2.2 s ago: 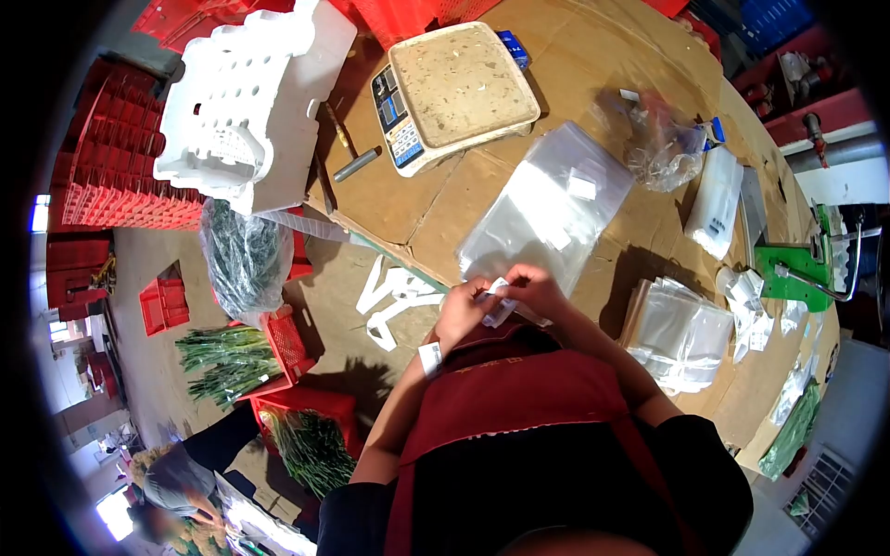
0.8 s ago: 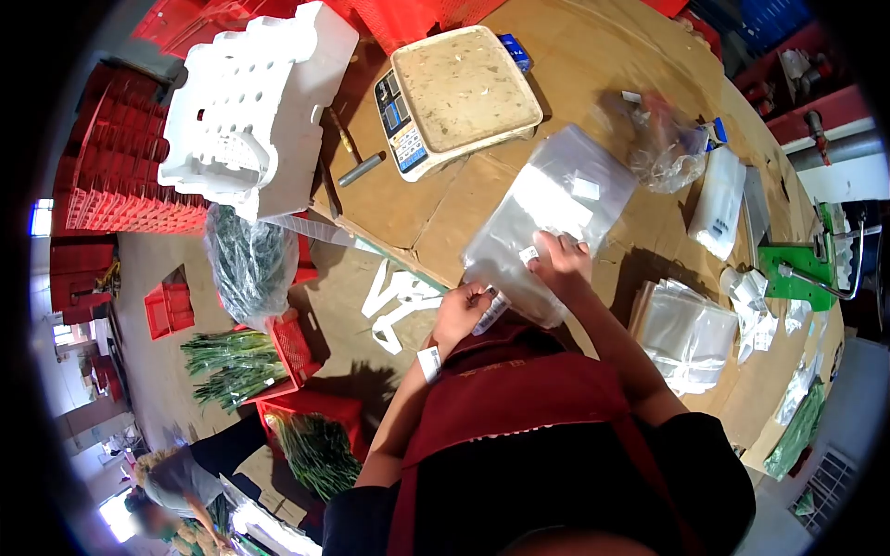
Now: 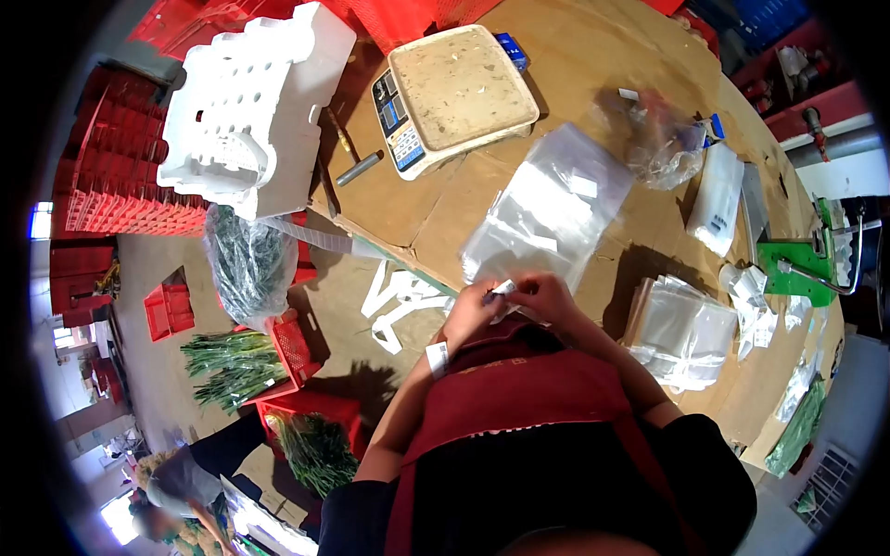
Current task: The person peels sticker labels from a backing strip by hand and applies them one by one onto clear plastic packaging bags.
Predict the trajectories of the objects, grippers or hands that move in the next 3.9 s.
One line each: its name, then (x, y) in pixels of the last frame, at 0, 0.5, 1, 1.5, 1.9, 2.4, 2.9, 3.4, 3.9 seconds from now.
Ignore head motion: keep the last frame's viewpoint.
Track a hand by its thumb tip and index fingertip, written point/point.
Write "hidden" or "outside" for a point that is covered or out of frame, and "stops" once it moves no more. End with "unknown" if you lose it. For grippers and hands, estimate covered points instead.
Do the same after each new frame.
clear plastic bag: hidden (528, 250) (552, 204) hidden hidden hidden hidden hidden hidden
clear plastic bag: hidden hidden hidden (528, 250) (553, 205) (559, 196) hidden hidden hidden
clear plastic bag: hidden hidden hidden hidden hidden (527, 250) (551, 205) (557, 196) hidden
clear plastic bag: hidden hidden hidden hidden hidden hidden hidden (528, 250) (554, 205)
small white sticker label: (503, 288) (528, 255) (584, 187) hidden hidden hidden hidden hidden hidden
left hand: (506, 298)/(503, 290) (490, 296)/(486, 299) (510, 306)/(510, 293) (495, 297)/(491, 299) (498, 296)/(497, 292) (489, 299)/(483, 297) (500, 297)/(500, 292) (492, 301)/(484, 302) (497, 299)/(497, 294)
right hand: (512, 292)/(520, 296) (531, 281)/(534, 267) (511, 301)/(521, 293) (533, 286)/(535, 271) (570, 245)/(577, 233) (530, 277)/(536, 259) (571, 245)/(573, 234) (539, 273)/(543, 261) (574, 241)/(575, 233)

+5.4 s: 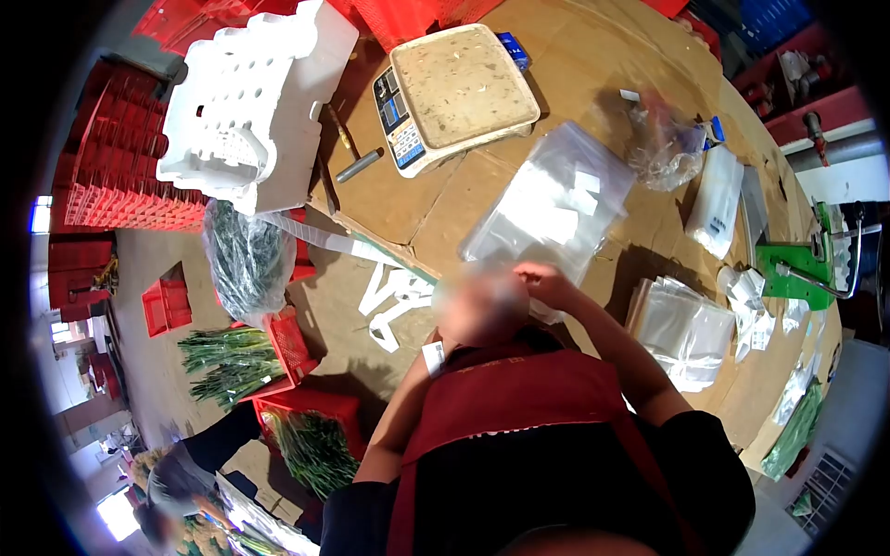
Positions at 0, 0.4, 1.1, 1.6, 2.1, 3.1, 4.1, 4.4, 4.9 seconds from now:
clear plastic bag: hidden hidden (527, 248) (615, 165) (592, 173) (592, 173) hidden hidden hidden
clear plastic bag: hidden hidden hidden (534, 242) (534, 242) (536, 240) (594, 168) stops
small white sticker label: hidden (504, 282) (525, 252) (560, 199) (592, 149) (592, 149) hidden hidden hidden
small white sticker label: hidden hidden hidden hidden hidden hidden hidden (503, 283) (515, 267)
left hand: (494, 298)/(494, 290) (497, 293)/(499, 285) (492, 296)/(482, 298) (484, 297)/(477, 301) (506, 302)/(508, 295) (496, 296)/(492, 296) (497, 293)/(497, 286) stops
right hand: (512, 284)/(515, 281) (509, 289)/(514, 286) (533, 284)/(540, 253) (678, 188)/(682, 186) (516, 297)/(520, 293) (541, 263)/(549, 248) (604, 225)/(607, 215) (516, 286)/(525, 286) (519, 279)/(526, 271)

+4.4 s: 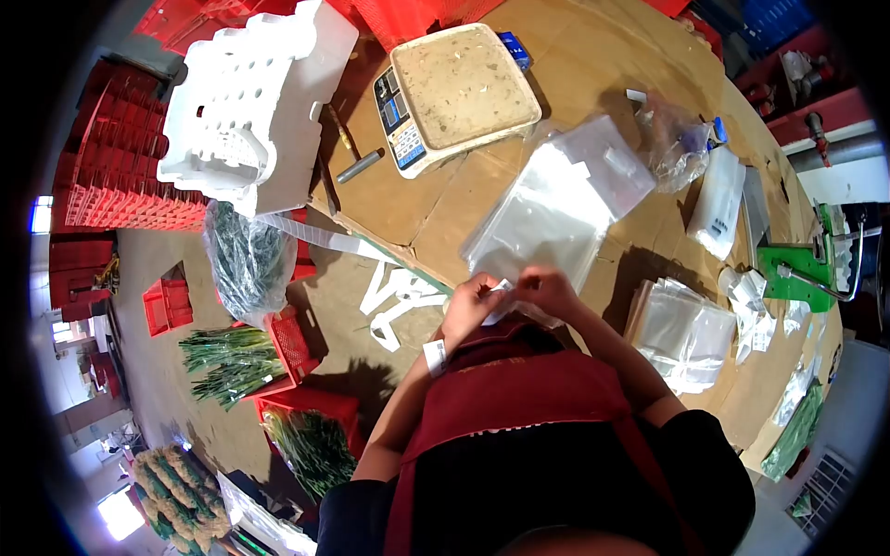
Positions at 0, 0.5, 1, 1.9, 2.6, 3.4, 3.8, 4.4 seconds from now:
clear plastic bag: (534, 243) (534, 243) (535, 243) (584, 180) hidden hidden hidden hidden
clear plastic bag: hidden hidden hidden (530, 250) (582, 182) hidden hidden hidden
clear plastic bag: hidden hidden hidden hidden (530, 250) (558, 212) (581, 185) hidden
small white sticker label: (503, 285) (516, 268) (539, 246) (600, 173) hidden hidden hidden hidden
small white sticker label: hidden hidden hidden hidden hidden hidden (505, 290) (538, 252)
right hand: (517, 288)/(525, 287) (520, 280)/(527, 272) (539, 276)/(545, 262) (537, 268)/(543, 250) (545, 263)/(550, 250) (563, 253)/(566, 247) (513, 297)/(522, 291) (542, 272)/(549, 267)

